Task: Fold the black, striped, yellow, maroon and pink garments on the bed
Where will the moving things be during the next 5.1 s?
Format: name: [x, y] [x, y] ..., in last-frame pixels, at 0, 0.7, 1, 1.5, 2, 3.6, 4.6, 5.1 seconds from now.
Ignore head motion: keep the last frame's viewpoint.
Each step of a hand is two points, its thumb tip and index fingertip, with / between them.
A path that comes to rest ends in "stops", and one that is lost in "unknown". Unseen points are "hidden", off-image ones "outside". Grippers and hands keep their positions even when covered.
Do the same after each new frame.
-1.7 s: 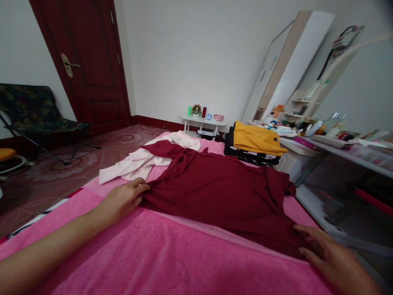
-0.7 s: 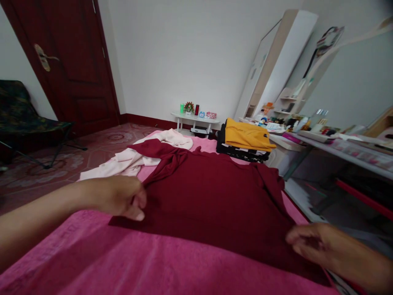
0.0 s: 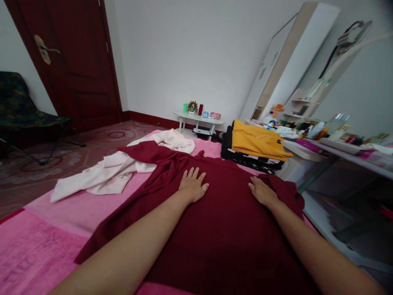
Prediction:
maroon long-sleeve top: [222, 209] [222, 209] [222, 209] [222, 209] [222, 209] [211, 217] [213, 218] [215, 218]
right hand: [249, 183]/[249, 177] [217, 183]/[219, 175] [220, 183]/[220, 176] [222, 183]/[220, 178] [222, 183]/[220, 178] [222, 184]/[220, 179] [214, 186]/[206, 184] [210, 189]/[203, 187]

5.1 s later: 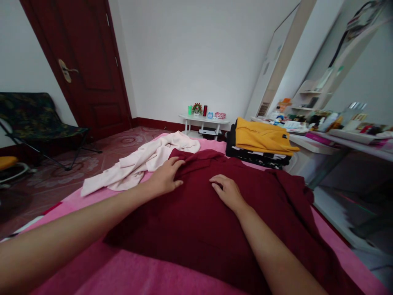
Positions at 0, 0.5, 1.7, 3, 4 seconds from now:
maroon long-sleeve top: [220, 210] [208, 203] [210, 202] [237, 204] [226, 195]
left hand: [181, 181]/[186, 163] [160, 186]/[158, 174] [147, 196]/[141, 196] [219, 210]/[212, 216] [214, 202]/[210, 205]
right hand: [215, 184]/[209, 183] [208, 164]/[205, 162] [201, 162]/[204, 157] [230, 172]/[229, 172] [203, 152]/[206, 156]

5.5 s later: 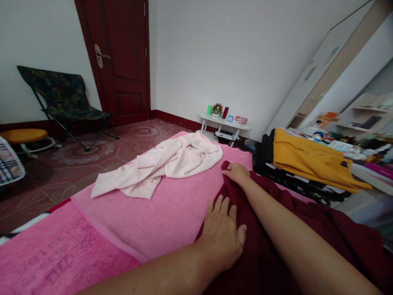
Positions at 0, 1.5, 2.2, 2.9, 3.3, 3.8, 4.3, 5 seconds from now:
maroon long-sleeve top: [259, 236] [273, 255] outside outside outside outside outside [283, 261]
left hand: [246, 225]/[237, 205] [245, 227]/[236, 208] [243, 257]/[240, 227] outside [240, 255]/[238, 255] outside [256, 242]/[252, 226] [240, 231]/[235, 208]
right hand: [223, 171]/[228, 170] [242, 186]/[244, 178] [263, 225]/[256, 224] [260, 256]/[257, 240] [291, 235]/[289, 235] [333, 241]/[327, 235] [278, 227]/[279, 238] [256, 191]/[259, 190]

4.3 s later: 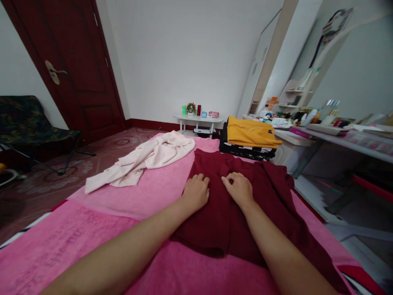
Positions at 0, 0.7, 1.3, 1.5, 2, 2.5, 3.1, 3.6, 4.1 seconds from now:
maroon long-sleeve top: [236, 213] [233, 197] [226, 197] [223, 198] [226, 203] [232, 206] [232, 205] [234, 204] [236, 202]
left hand: [209, 187]/[209, 181] [203, 186]/[200, 175] [204, 186]/[201, 175] [204, 186]/[200, 175] [195, 178]/[193, 170] [195, 178]/[191, 172] [189, 172]/[187, 175] [189, 177]/[188, 173] [205, 164]/[204, 159]
right hand: [224, 177]/[227, 183] [217, 163]/[221, 162] [201, 154]/[204, 154] [200, 151]/[201, 152] [199, 170]/[198, 162] [173, 232]/[181, 214] [181, 218]/[178, 218] [181, 208]/[182, 209] [180, 208]/[180, 210]

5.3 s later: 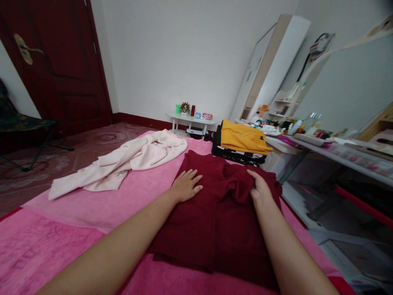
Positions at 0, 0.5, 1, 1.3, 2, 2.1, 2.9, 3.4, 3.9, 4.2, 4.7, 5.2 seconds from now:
maroon long-sleeve top: [228, 211] [227, 211] [227, 210] [226, 211] [226, 198] [227, 201] [224, 213] [221, 215] [218, 213] [220, 204] [221, 205] [222, 209]
right hand: [244, 171]/[248, 172] [249, 159]/[251, 157] [217, 183]/[217, 180] [217, 192]/[214, 193] [190, 236]/[191, 221] [185, 247]/[187, 227] [234, 206]/[220, 197] [231, 206]/[218, 200] [236, 215]/[227, 220] [179, 232]/[180, 219] [166, 262]/[171, 257] [176, 234]/[175, 240]

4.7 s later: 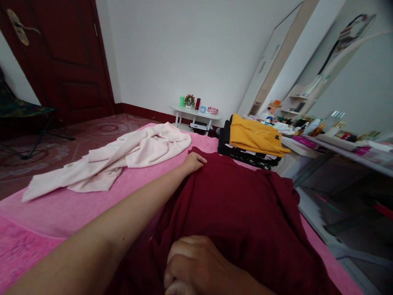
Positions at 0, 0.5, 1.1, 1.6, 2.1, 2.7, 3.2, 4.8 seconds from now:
maroon long-sleeve top: [231, 218] [235, 226] [233, 254] [228, 235] [227, 240] [226, 250] [226, 250] [230, 220]
left hand: [202, 166]/[206, 162] [203, 179]/[208, 161] [134, 250]/[168, 230] [173, 205]/[179, 192] [208, 202]/[214, 195] [214, 212]/[212, 191] [212, 211]/[212, 192] [210, 205]/[214, 189]
right hand: outside/[167, 290] [174, 273]/[173, 275] outside [226, 194]/[222, 194] [218, 203]/[214, 186] [212, 210]/[212, 190] [211, 209]/[211, 191] [311, 188]/[306, 186]

